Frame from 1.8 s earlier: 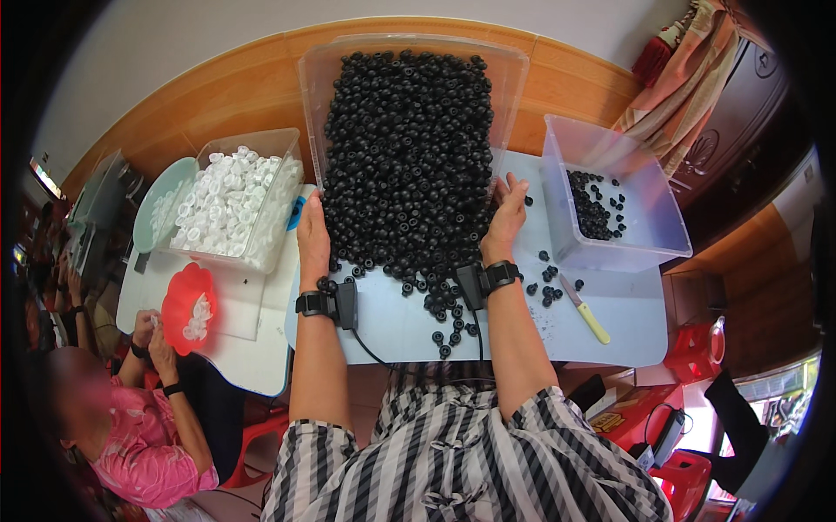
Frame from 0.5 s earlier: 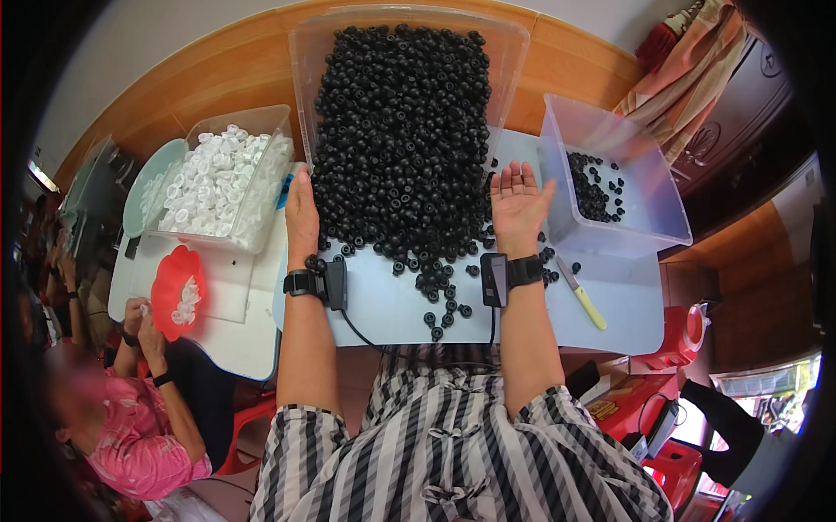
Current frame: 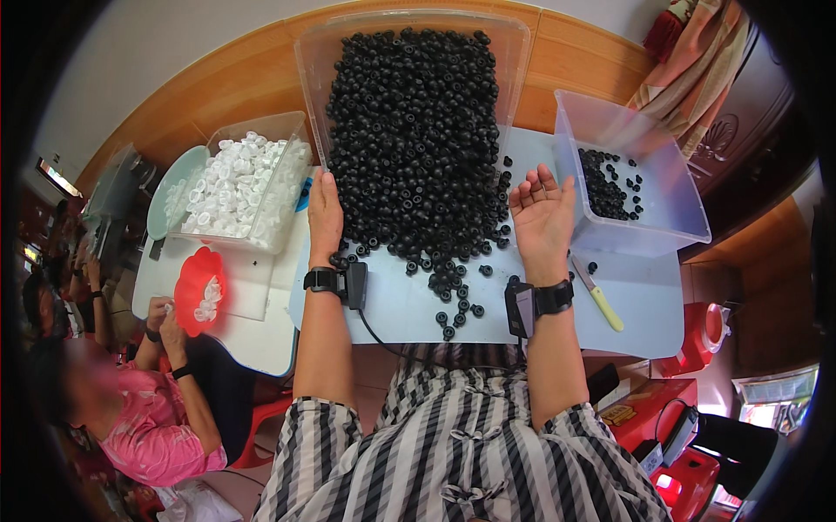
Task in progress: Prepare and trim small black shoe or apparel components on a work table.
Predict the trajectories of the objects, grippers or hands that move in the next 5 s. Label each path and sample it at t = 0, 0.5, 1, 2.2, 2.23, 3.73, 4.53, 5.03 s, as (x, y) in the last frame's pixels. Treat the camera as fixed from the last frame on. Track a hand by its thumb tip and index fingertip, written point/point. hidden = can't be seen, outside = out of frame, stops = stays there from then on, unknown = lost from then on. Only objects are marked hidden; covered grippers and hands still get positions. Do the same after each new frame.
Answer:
left hand: (321, 174)/(323, 165) (322, 173)/(322, 168) (327, 176)/(324, 173) (324, 178)/(326, 170) (324, 179)/(325, 170) (333, 181)/(336, 171) (314, 182)/(323, 176) (305, 183)/(319, 178)
right hand: (571, 179)/(540, 170) (583, 184)/(545, 178) (519, 370)/(498, 385) (469, 337)/(465, 320) (469, 338)/(465, 321) (530, 378)/(526, 368) (605, 312)/(610, 300) (614, 302)/(613, 291)

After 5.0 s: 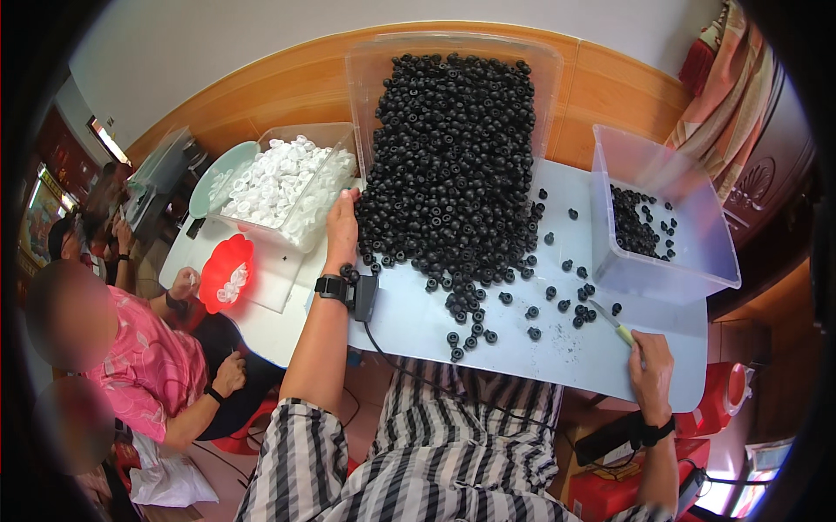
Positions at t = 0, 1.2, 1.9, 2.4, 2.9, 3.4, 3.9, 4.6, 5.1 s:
small knife with yellow handle: (620, 329) (617, 317) (606, 312) (640, 334) stops
left hand: (344, 190)/(359, 189) (353, 196)/(360, 191) (336, 197)/(355, 195) (356, 196)/(365, 198) (354, 193)/(367, 194) (358, 192)/(369, 189) (350, 193)/(363, 191) (374, 200)/(366, 189) (381, 202)/(367, 189)
right hand: (638, 349)/(638, 337) (643, 338)/(637, 325) (638, 332)/(628, 323) (658, 343)/(647, 338) stops

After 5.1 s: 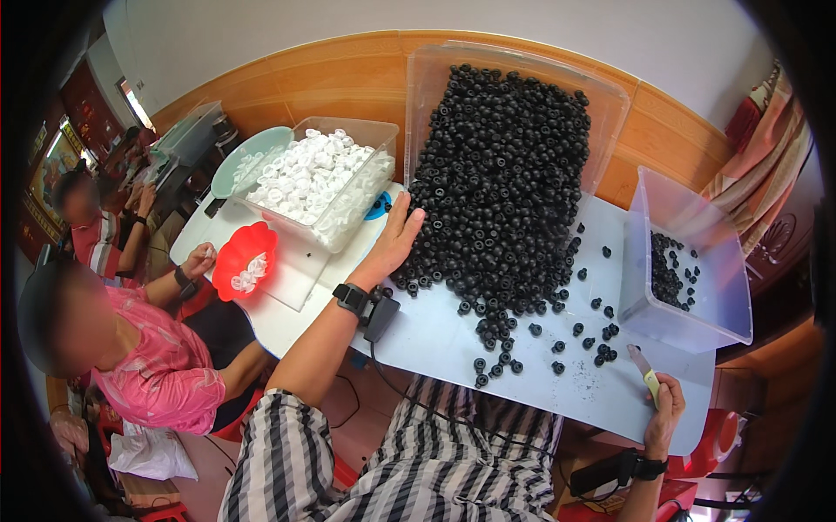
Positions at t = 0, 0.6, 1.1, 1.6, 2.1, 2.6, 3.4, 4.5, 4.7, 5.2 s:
small knife with yellow handle: (648, 375) (648, 375) (648, 374) (647, 374) (646, 375) (645, 375) (646, 375) (689, 400) (700, 414) (672, 401)
left hand: (421, 214)/(405, 195) (387, 196)/(399, 196) (394, 196)/(403, 198) (386, 190)/(397, 190) (385, 190)/(394, 190) (389, 197)/(386, 193) (386, 196)/(388, 196) (327, 192)/(345, 177) (345, 206)/(370, 173) (461, 272)/(481, 224)
right hand: (666, 385)/(654, 380) (665, 385)/(654, 380) (665, 385)/(655, 378) (664, 383)/(653, 377) (664, 384)/(653, 379) (662, 385)/(652, 379) (663, 384)/(652, 379) (689, 416)/(687, 410) (695, 427)/(700, 419) (681, 403)/(682, 396)

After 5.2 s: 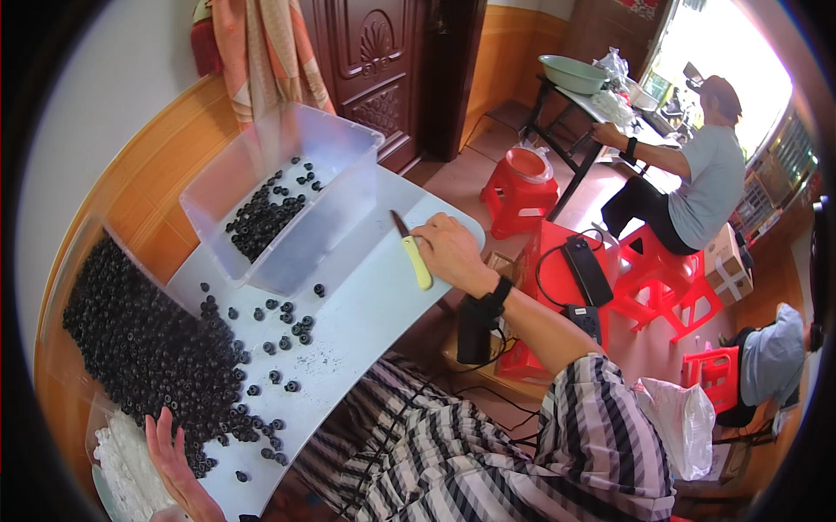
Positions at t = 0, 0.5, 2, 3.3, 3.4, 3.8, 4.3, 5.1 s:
left hand: (157, 468)/(145, 415) (162, 448)/(150, 402) (164, 459)/(160, 404) (248, 469)/(249, 459) (242, 463)/(244, 452) (233, 468)/(234, 456) (269, 499)/(266, 487) outside
right hand: (423, 240)/(418, 233) (468, 234)/(460, 227) (401, 370)/(398, 364) (365, 383)/(355, 375) (369, 388)/(359, 379) (380, 435)/(366, 429) (413, 462)/(404, 455) (432, 467)/(423, 462)

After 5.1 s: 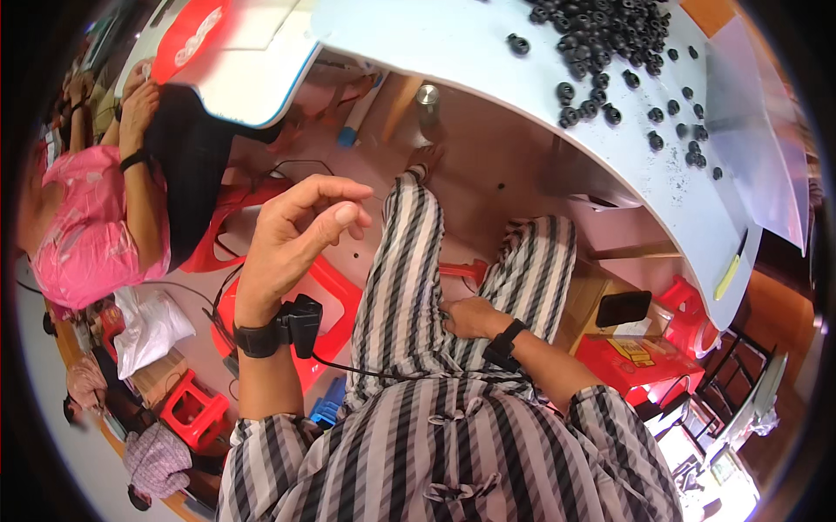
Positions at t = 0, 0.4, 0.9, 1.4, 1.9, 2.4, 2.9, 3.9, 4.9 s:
small black plastic component: hidden hidden hidden hidden hidden hidden hidden (328, 240) (378, 257)
left hand: (351, 205)/(363, 190) (312, 221)/(321, 217) (333, 217)/(340, 217) (296, 163)/(305, 153) (297, 120)/(305, 114) (344, 179)/(351, 176) (337, 180)/(345, 179) (333, 237)/(342, 236) (377, 256)/(376, 257)
right hand: (446, 321)/(444, 306) (453, 303)/(454, 295) (532, 260)/(528, 258) (447, 363)/(445, 363) (472, 338)/(474, 350) (516, 229)/(514, 222) (491, 192)/(490, 195) (465, 189)/(468, 199) (543, 158)/(532, 165)

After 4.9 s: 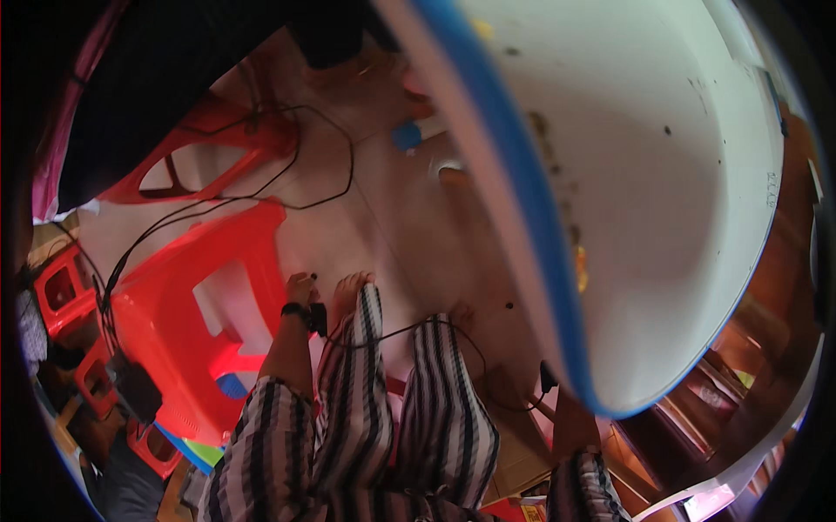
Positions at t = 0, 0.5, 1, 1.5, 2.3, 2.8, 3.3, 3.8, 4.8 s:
small black plastic component: (313, 277) (321, 289) (338, 320) (531, 423) (531, 403) (523, 376) (518, 368) (607, 487) hidden
small black plastic component: (509, 305) (509, 305) (509, 305) (509, 305) (513, 315) (515, 321) (540, 397) outside hidden
left hand: (313, 276)/(311, 275) (289, 298)/(292, 303) (365, 332)/(362, 323) (534, 431)/(528, 417) (534, 409)/(528, 394) (527, 378)/(527, 362) (535, 344)/(544, 343) (628, 481)/(642, 464) (785, 393)/(791, 375)
right hand: (564, 323)/(550, 323) (518, 346)/(510, 340) (495, 342)/(491, 342) (489, 339)/(483, 338) (476, 325)/(477, 321) (516, 321)/(515, 312) (548, 398)/(555, 384) outside (736, 491)/(744, 481)

